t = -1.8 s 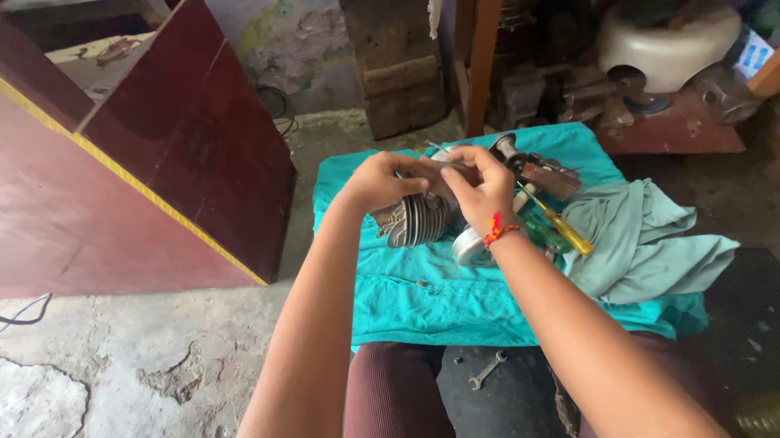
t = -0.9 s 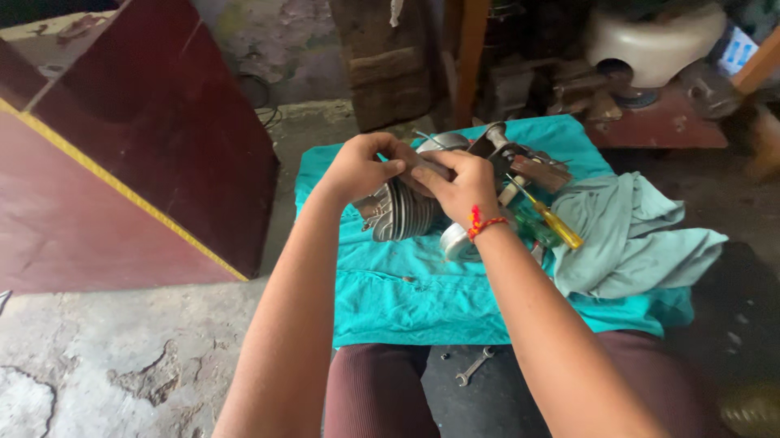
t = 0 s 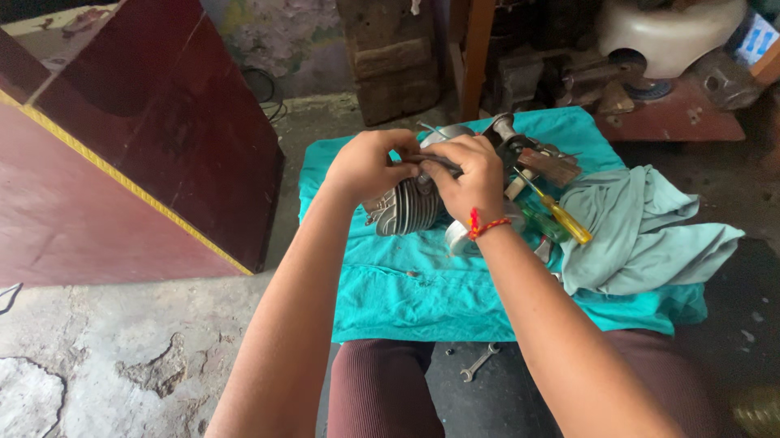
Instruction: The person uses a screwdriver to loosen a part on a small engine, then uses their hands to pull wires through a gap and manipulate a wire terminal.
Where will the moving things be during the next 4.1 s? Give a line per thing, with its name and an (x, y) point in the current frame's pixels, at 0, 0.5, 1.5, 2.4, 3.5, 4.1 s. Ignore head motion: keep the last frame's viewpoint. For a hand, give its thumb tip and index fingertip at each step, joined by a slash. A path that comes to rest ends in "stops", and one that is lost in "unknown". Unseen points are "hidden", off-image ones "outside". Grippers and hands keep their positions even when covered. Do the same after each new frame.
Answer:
left hand: (418, 171)/(419, 148) (417, 168)/(417, 151) (410, 165)/(408, 156) (413, 173)/(413, 161) (412, 170)/(416, 154) (402, 165)/(413, 152)

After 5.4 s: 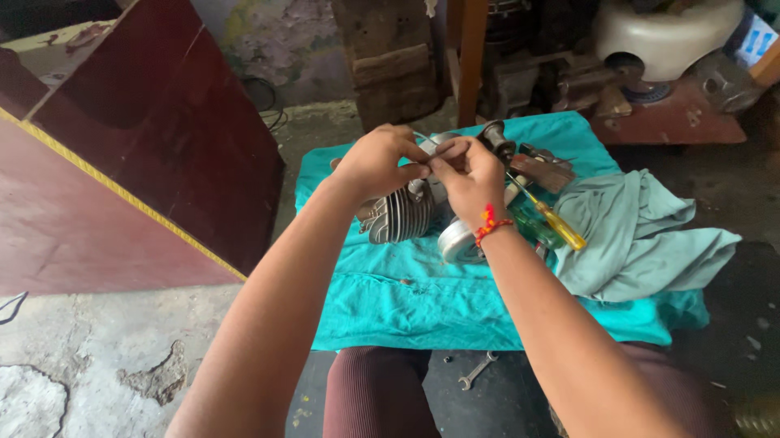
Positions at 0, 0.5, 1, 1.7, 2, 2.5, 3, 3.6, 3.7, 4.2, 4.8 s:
small grey-brown tubular wire terminal: (445, 150) (450, 149) (448, 152) (437, 154) (440, 152) (441, 149) (440, 148) (444, 152) (444, 152) (441, 148) (475, 136)
left hand: (424, 175)/(429, 162) (410, 180)/(425, 170) (409, 187)/(416, 169) (409, 184)/(411, 169) (408, 184)/(411, 171) (409, 182)/(410, 171) (409, 182)/(412, 171) (407, 182)/(410, 171) stops
right hand: (435, 161)/(440, 152) (440, 159)/(445, 151) (426, 160)/(436, 156) (428, 163)/(433, 142) (424, 166)/(432, 147) (422, 168)/(432, 149) (431, 160)/(436, 149) (422, 164)/(436, 152) (426, 170)/(430, 146) (433, 162)/(436, 146) (446, 145)/(449, 143)

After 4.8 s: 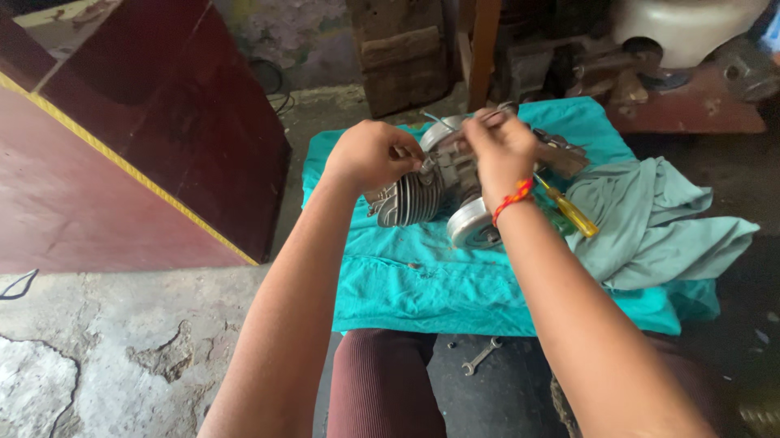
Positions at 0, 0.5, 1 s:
small grey-brown tubular wire terminal: (490, 118) (465, 128) (468, 127)
right hand: (460, 128)/(462, 126) (443, 138)/(447, 131) (444, 140)/(449, 133)

